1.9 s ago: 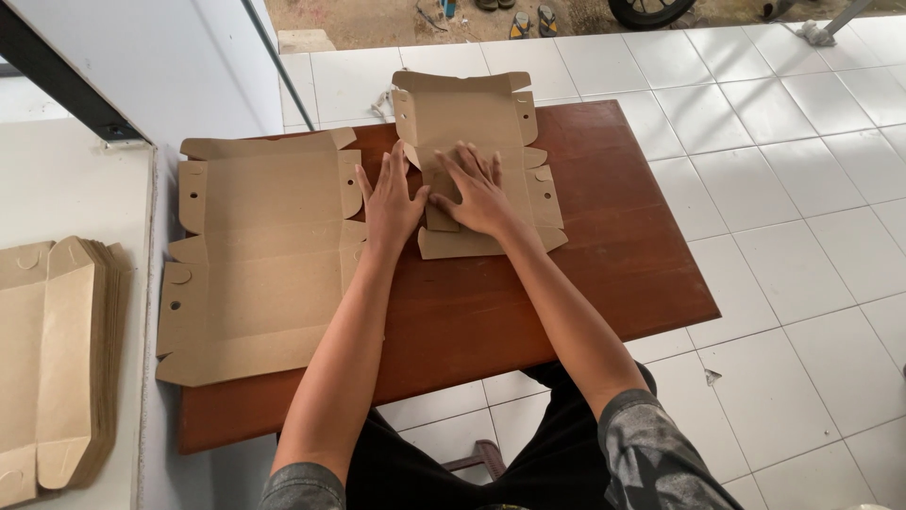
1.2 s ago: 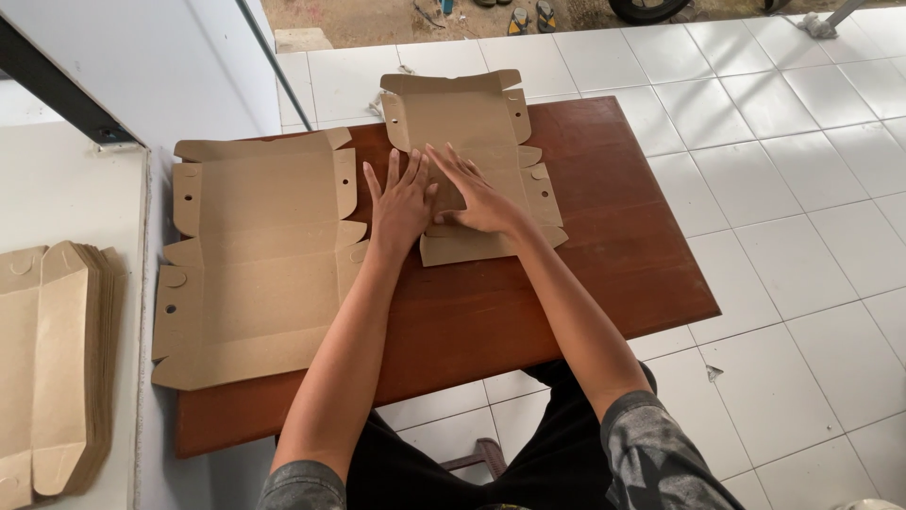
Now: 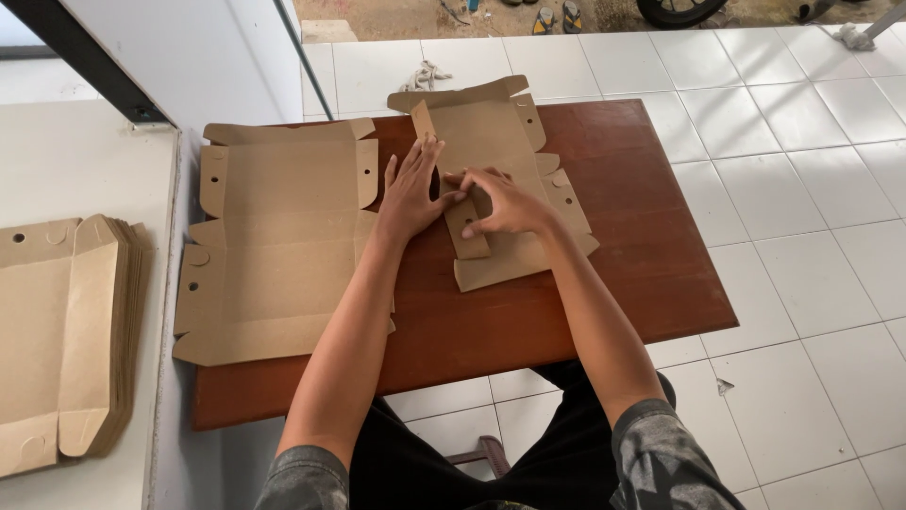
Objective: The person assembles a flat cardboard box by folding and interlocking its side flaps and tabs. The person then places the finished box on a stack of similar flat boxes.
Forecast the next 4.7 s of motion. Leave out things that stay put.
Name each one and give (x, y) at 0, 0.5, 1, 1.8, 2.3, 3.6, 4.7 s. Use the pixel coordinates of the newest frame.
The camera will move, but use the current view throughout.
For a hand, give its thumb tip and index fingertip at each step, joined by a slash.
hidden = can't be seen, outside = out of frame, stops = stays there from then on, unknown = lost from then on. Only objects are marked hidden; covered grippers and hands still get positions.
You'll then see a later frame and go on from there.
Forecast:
brown cardboard folding box: (490, 178) (487, 215) (491, 226) (496, 220) (495, 226) (497, 245) (498, 235)
left hand: (467, 195)/(442, 142) (453, 162)/(435, 135) (447, 168)/(444, 139) (424, 176)/(413, 124) (428, 174)/(404, 117) (455, 179)/(431, 148) (403, 136)/(398, 114)
right hand: (459, 239)/(466, 196) (459, 236)/(455, 222) (444, 194)/(446, 201) (423, 204)/(434, 190) (420, 202)/(443, 159) (510, 157)/(522, 132) (536, 155)/(525, 107)

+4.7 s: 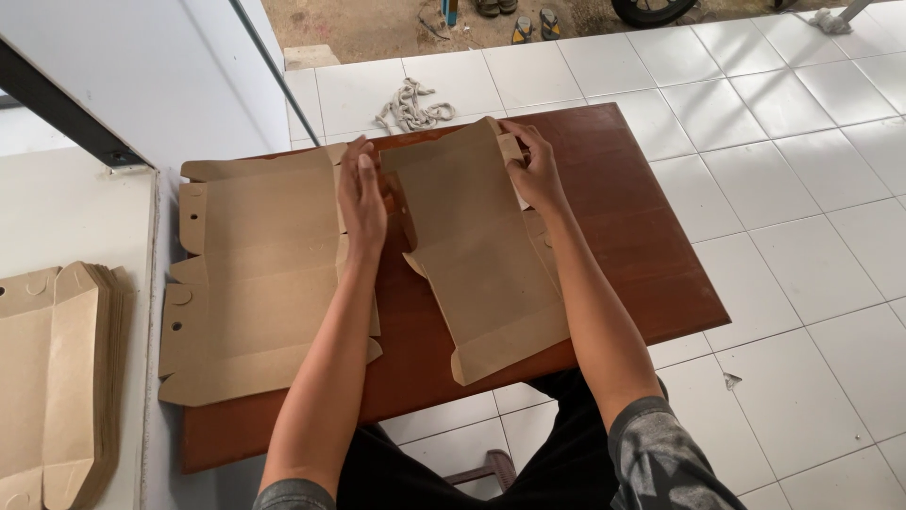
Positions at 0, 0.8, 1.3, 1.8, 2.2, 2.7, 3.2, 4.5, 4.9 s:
brown cardboard folding box: (478, 248) (487, 249) (478, 251) (473, 260) (471, 262) (480, 260) (480, 258) (472, 262) (462, 230)
left hand: (374, 157)/(369, 136) (401, 163)/(403, 170) (385, 161)/(388, 180) (418, 185)/(412, 155) (436, 189)/(426, 166) (436, 190)/(426, 167) (420, 186)/(420, 167) (401, 193)/(413, 172) (372, 173)/(396, 150)
right hand: (511, 165)/(495, 119) (515, 125)/(511, 135) (487, 162)/(484, 147) (452, 171)/(470, 140) (442, 193)/(459, 156) (486, 262)/(489, 219) (515, 248)/(537, 219) (526, 240)/(545, 223) (513, 249)/(535, 214)

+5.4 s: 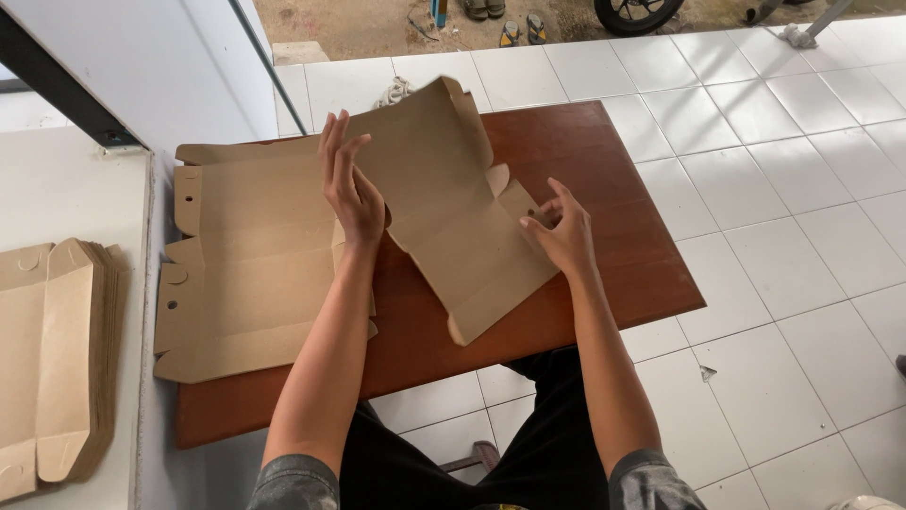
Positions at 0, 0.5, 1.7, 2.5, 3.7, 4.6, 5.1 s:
brown cardboard folding box: (447, 210) (453, 227) (458, 237) (466, 247) (487, 237) (492, 241) (483, 223)
left hand: (343, 156)/(376, 138) (393, 148)/(385, 119) (429, 174)/(422, 152) (438, 290)/(401, 247) (465, 348)/(447, 303) (439, 298)/(431, 260) (425, 297)/(417, 265)
right hand: (522, 221)/(551, 182) (521, 225)/(503, 226) (520, 312)/(520, 271) (531, 347)/(563, 305) (515, 360)/(525, 338) (561, 319)/(561, 320) (563, 257)/(560, 251)

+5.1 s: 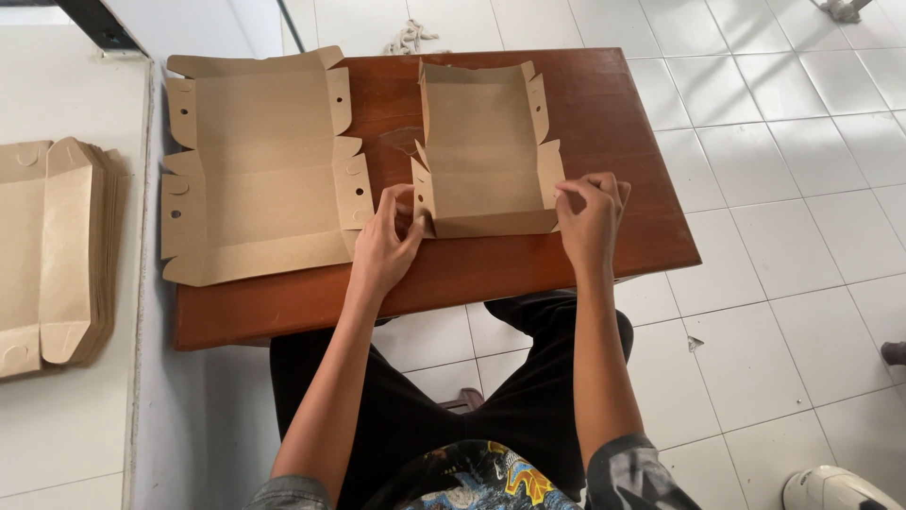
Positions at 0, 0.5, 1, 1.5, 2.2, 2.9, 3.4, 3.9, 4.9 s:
brown cardboard folding box: (484, 153) (483, 157) (477, 152) (469, 154) (461, 154) (452, 157) (473, 151) (441, 80) (419, 66)
left hand: (420, 222)/(414, 190) (412, 222)/(410, 193) (419, 223)/(424, 201) (426, 230)/(417, 201) (426, 236)/(421, 206) (429, 233)/(426, 210) (476, 256)/(459, 215) (473, 169)/(485, 157) (463, 113)/(459, 119)
right hand: (562, 196)/(559, 189) (441, 269)/(435, 232) (445, 242)/(432, 217) (438, 244)/(438, 218) (430, 237)/(429, 226) (420, 250)/(417, 238) (536, 189)/(553, 172) (500, 144)/(504, 120) (479, 133)/(477, 109)

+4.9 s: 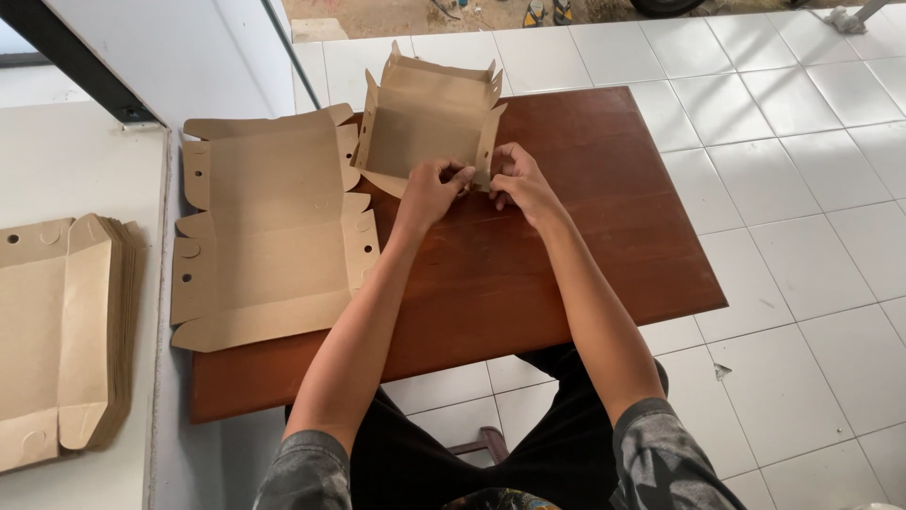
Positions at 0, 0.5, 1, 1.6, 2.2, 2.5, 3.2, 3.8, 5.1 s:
brown cardboard folding box: (429, 125) (429, 126) (430, 128) (426, 124) (456, 141) (452, 138) (496, 150) (516, 141) (453, 126)
left hand: (475, 169)/(470, 174) (474, 169)/(473, 176) (468, 175)/(474, 175) (477, 177)/(481, 164) (409, 163)/(407, 135) (404, 170)/(409, 117) (434, 154)/(443, 120) (445, 170)/(440, 120) (411, 160)/(404, 124)
right hand: (491, 185)/(488, 161) (479, 180)/(490, 156) (483, 179)/(495, 155) (470, 178)/(483, 160) (533, 170)/(525, 142) (507, 144)/(503, 120) (451, 121)/(442, 107) (467, 120)/(465, 104) (446, 187)/(441, 177)

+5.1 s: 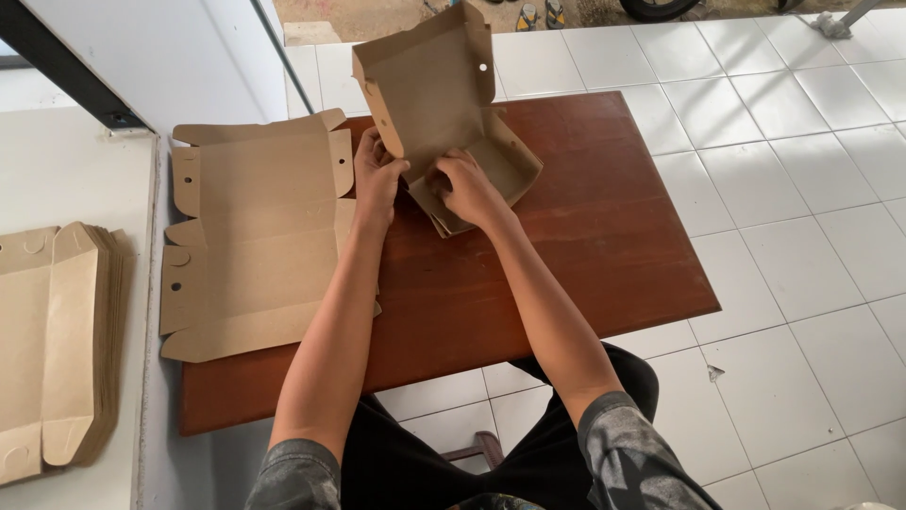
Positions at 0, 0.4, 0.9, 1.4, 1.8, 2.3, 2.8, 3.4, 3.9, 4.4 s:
brown cardboard folding box: (446, 130) (439, 145) (442, 149) (486, 145) (497, 138) (500, 133) (507, 136) (510, 134) (503, 134) (502, 138)
left hand: (404, 164)/(396, 128) (389, 152)/(389, 137) (390, 157)/(383, 135) (424, 151)/(434, 134) (466, 200)/(446, 116) (436, 166)/(412, 129) (426, 171)/(435, 181) (431, 172)/(434, 181) (432, 168)/(431, 183) (440, 165)/(433, 174)
right hand: (440, 191)/(434, 181) (495, 137)/(518, 114) (519, 147)/(500, 122) (498, 132)/(494, 135) (427, 171)/(433, 172) (437, 169)/(438, 169) (445, 162)/(441, 158) (443, 158)/(441, 157) (437, 164)/(437, 161) (435, 175)/(434, 166)

